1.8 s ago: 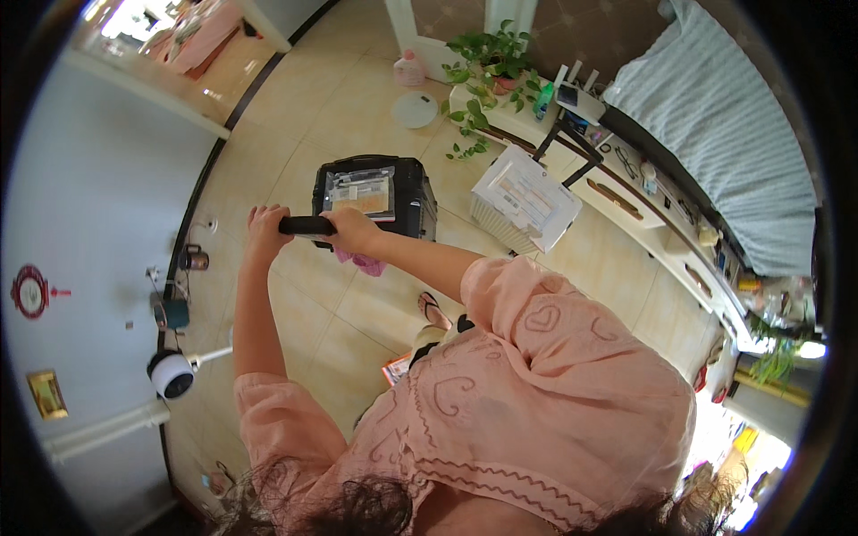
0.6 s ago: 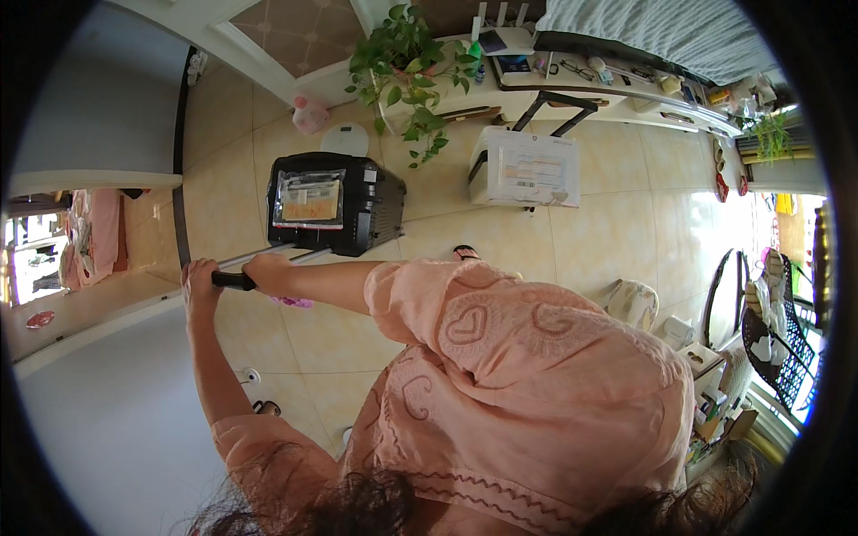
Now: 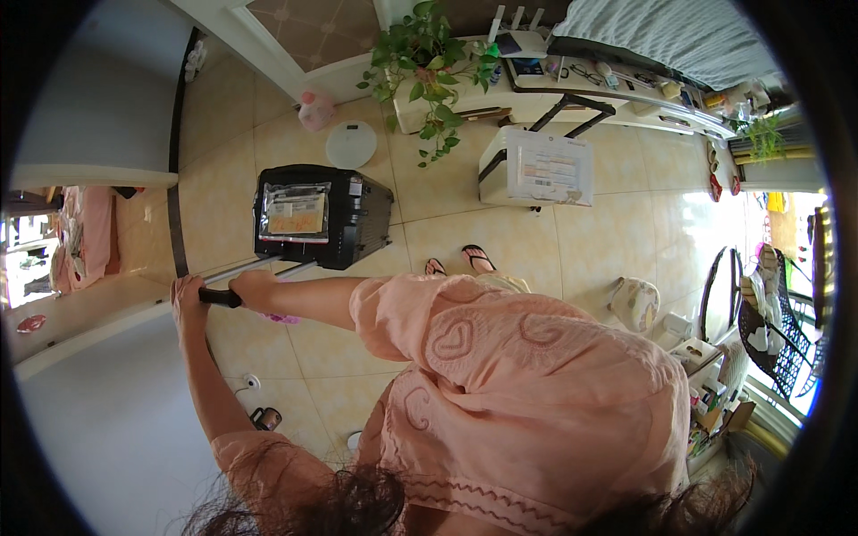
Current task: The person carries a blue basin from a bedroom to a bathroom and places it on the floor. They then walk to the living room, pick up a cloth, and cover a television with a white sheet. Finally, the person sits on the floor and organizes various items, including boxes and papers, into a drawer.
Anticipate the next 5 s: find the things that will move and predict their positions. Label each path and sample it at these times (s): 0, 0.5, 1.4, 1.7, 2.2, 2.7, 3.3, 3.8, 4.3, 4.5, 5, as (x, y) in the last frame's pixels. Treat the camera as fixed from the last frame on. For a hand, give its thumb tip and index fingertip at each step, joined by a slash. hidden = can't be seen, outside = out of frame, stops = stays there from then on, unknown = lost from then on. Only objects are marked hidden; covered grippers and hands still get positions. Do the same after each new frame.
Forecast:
black suitcase: (322, 216) (297, 231) (280, 217) (289, 205) (277, 197) (293, 196) stops
white ribbed suitcase: (538, 167) (538, 167) (538, 167) (538, 167) (538, 167) (538, 167) (535, 182) (540, 186) (497, 194) (476, 201) (411, 214)
pink cloth: (283, 318) (346, 279) (282, 306) (273, 302) (293, 247) (487, 195) (555, 157) (531, 165) (475, 229) (465, 251) (436, 294)
left hand: (203, 294)/(200, 289) (180, 300)/(177, 297) (178, 283)/(184, 287) (181, 278)/(188, 281) (161, 252)/(168, 256) (276, 148)/(270, 130) (553, 135)/(558, 116) (529, 149)/(524, 138) (469, 206)/(461, 196) (450, 225)/(443, 220) (379, 249)/(370, 247)
right hand: (245, 303)/(243, 299) (304, 255)/(304, 257) (237, 298)/(224, 282) (233, 303)/(219, 287) (268, 228)/(268, 226) (501, 157)/(501, 157) (580, 127)/(570, 134) (547, 127)/(541, 136) (464, 187)/(468, 186) (438, 220)/(440, 215) (399, 272)/(390, 263)

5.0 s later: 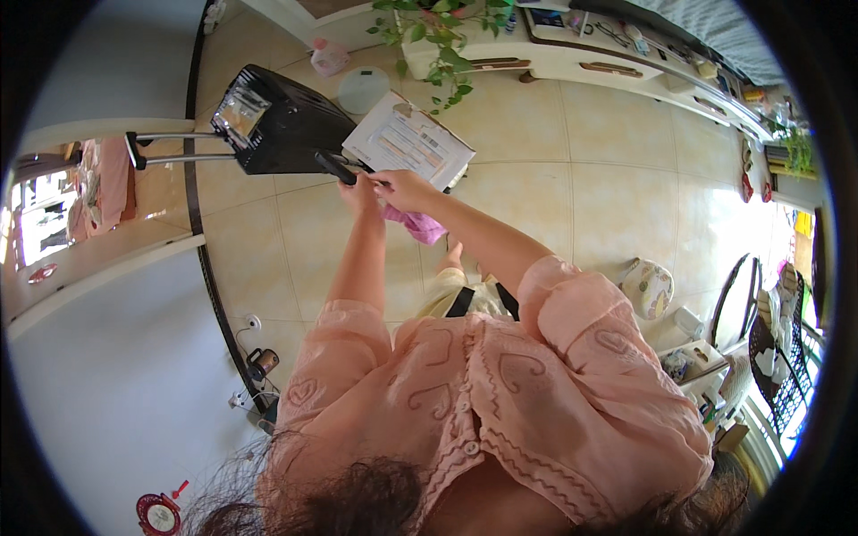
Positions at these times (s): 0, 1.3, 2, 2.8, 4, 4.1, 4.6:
white ribbed suitcase: (408, 147) (375, 137) stops
pink cloth: (417, 222) (570, 198) (663, 280) (709, 260) (678, 191) (670, 172) (639, 114)
left hand: (363, 172)/(353, 170) (565, 182)/(559, 181) (662, 265)/(664, 267) (723, 241)/(709, 252) (679, 177)/(671, 186) (669, 160)/(663, 168) (637, 110)/(631, 112)
right hand: (376, 190)/(368, 180) (601, 185)/(590, 176) (675, 292)/(670, 286) (711, 267)/(703, 267) (689, 188)/(684, 193) (677, 169)/(673, 175) (638, 107)/(639, 106)

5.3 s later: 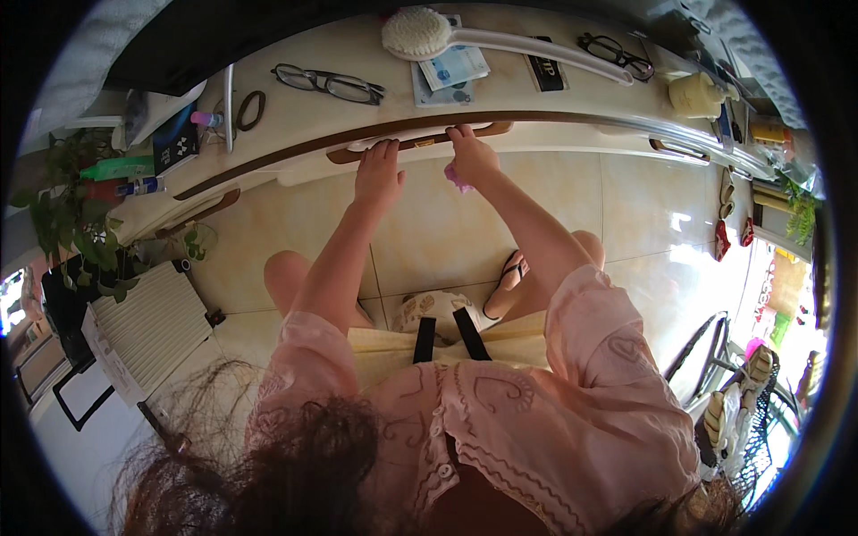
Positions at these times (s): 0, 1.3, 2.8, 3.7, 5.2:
pink cloth: (457, 176) (463, 264) (531, 257) (441, 183) (316, 85)
white drawer with brown handle: (421, 142) (440, 226) (446, 221) (437, 227) (437, 227)
left hand: (402, 173)/(396, 142) (449, 288)/(449, 270) (416, 243)/(411, 220) (424, 169)/(425, 156) (313, 106)/(298, 84)
right hand: (460, 170)/(455, 134) (467, 258)/(470, 244) (524, 225)/(521, 207) (463, 175)/(460, 147) (448, 91)/(452, 82)

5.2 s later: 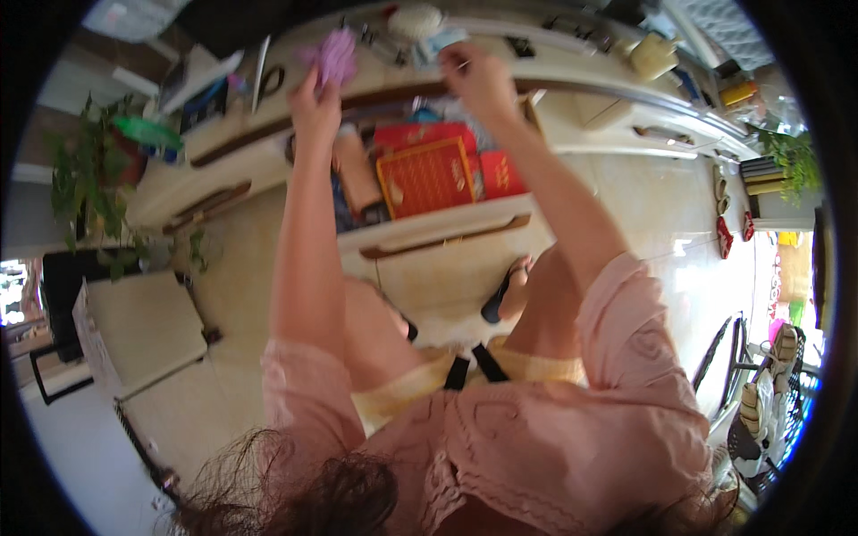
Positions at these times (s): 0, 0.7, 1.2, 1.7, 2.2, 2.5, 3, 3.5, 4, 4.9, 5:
peach bottle with white lid: (355, 167) (348, 165) (364, 176) (352, 170) (436, 160) (586, 208) (599, 245) (565, 256) (530, 267) (574, 271) (574, 271)
red box with gold border: (428, 178) (421, 180) (430, 172) (470, 139) (558, 126) (649, 185) (634, 264) (607, 273) (592, 258) stops
small red packet: hidden hidden hidden (501, 182) (539, 177) (615, 213) (605, 274) (587, 276) (559, 290) (579, 283) (579, 283)
long red envelope: (422, 134) (422, 134) (422, 134) (427, 109) (517, 161) (610, 187) (605, 259) (602, 276) (599, 289) stops
grey cable: hidden hidden hidden hidden hidden hidden (585, 209) (527, 217) (519, 207) stops
left hand: (329, 81)/(317, 65) (369, 162)/(336, 151) (373, 171)/(365, 178) (365, 184)/(346, 166) (439, 199)/(425, 140) (582, 241)/(578, 190) (603, 267)/(594, 237) (571, 272)/(559, 247) (535, 278)/(524, 258) (599, 269)/(596, 254) (614, 250)/(617, 232)
right hand: (441, 62)/(444, 60) (444, 173)/(475, 135) (439, 176)/(446, 156) (484, 132)/(479, 123) (581, 126)/(567, 118) (659, 198)/(649, 189) (639, 268)/(631, 265) (612, 278)/(601, 276) (563, 299)/(563, 302) (559, 280)/(567, 283) (558, 275)/(567, 281)

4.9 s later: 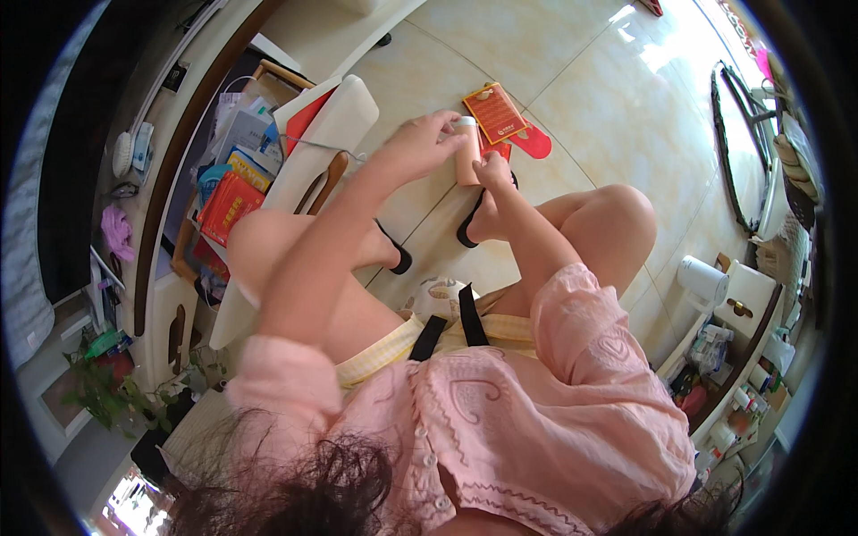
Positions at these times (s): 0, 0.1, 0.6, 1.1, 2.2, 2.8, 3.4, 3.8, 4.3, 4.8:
peach bottle with white lid: (468, 151) (468, 151) (458, 149) (438, 87) (387, 119) stops
red booklet: (306, 121) (306, 121) (337, 100) (315, 118) (352, 54) (480, 153) stops
stack of red, yellow and blue sachets: (231, 206) (231, 206) (231, 206) (231, 206) (231, 206) (235, 203) (254, 199) (257, 194) (238, 202) (302, 123)
small blue and white box: (272, 141) (272, 141) (272, 141) (272, 141) (272, 141) (272, 141) (268, 147) (225, 183) (225, 183) hidden
left hand: (455, 142)/(448, 125) (407, 128)/(404, 102) (329, 136)/(320, 91) (328, 149)/(316, 105) (275, 141)/(279, 127) (228, 193)/(218, 185) (248, 209)/(221, 216) (245, 211)/(243, 216) (218, 220)/(219, 214) (270, 137)/(271, 125)
right hand: (473, 164)/(487, 158) (471, 159)/(489, 156) (449, 146)/(470, 139) (432, 99)/(453, 81) (350, 30)/(352, 27) (334, 99)/(327, 84) (316, 131)/(299, 104) (278, 143)/(270, 108) (245, 173)/(263, 133) (348, 74)/(358, 60)

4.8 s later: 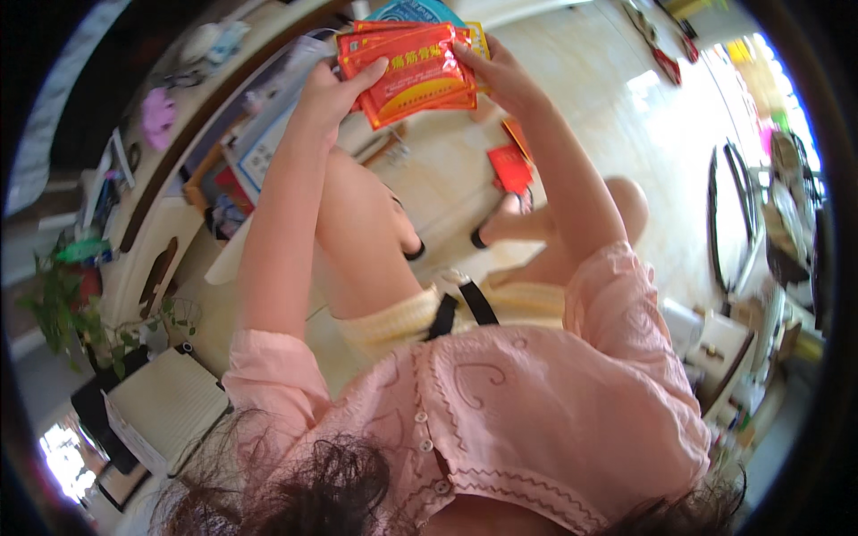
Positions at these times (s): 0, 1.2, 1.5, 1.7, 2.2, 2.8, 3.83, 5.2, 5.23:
stack of red, yellow and blue sachets: (409, 71) (474, 171) (474, 171) (474, 171) (474, 171) (474, 171) (474, 171) hidden hidden
bundle of papers and leaflets: (272, 134) (298, 125) (298, 130) (298, 130) (299, 131) (305, 120) (439, 53) (458, 187) (458, 187)
small blue and white box: hidden (364, 83) (368, 87) (372, 87) (359, 87) (357, 83) (583, 64) (523, 188) (525, 187)
left hand: (386, 66)/(378, 63) (286, 149)/(260, 120) (289, 152)/(254, 123) (280, 145)/(256, 127) (284, 147)/(276, 129) (275, 141)/(274, 127) (416, 17)/outside (362, 63)/(368, 49) (347, 66)/(352, 51)
right hand: (458, 50)/(456, 46) (380, 85)/(370, 65) (382, 101)/(370, 73) (387, 102)/(379, 73) (385, 106)/(368, 70) (373, 96)/(362, 65) (560, 55)/(565, 15) (524, 167)/(530, 150) (522, 163)/(527, 146)

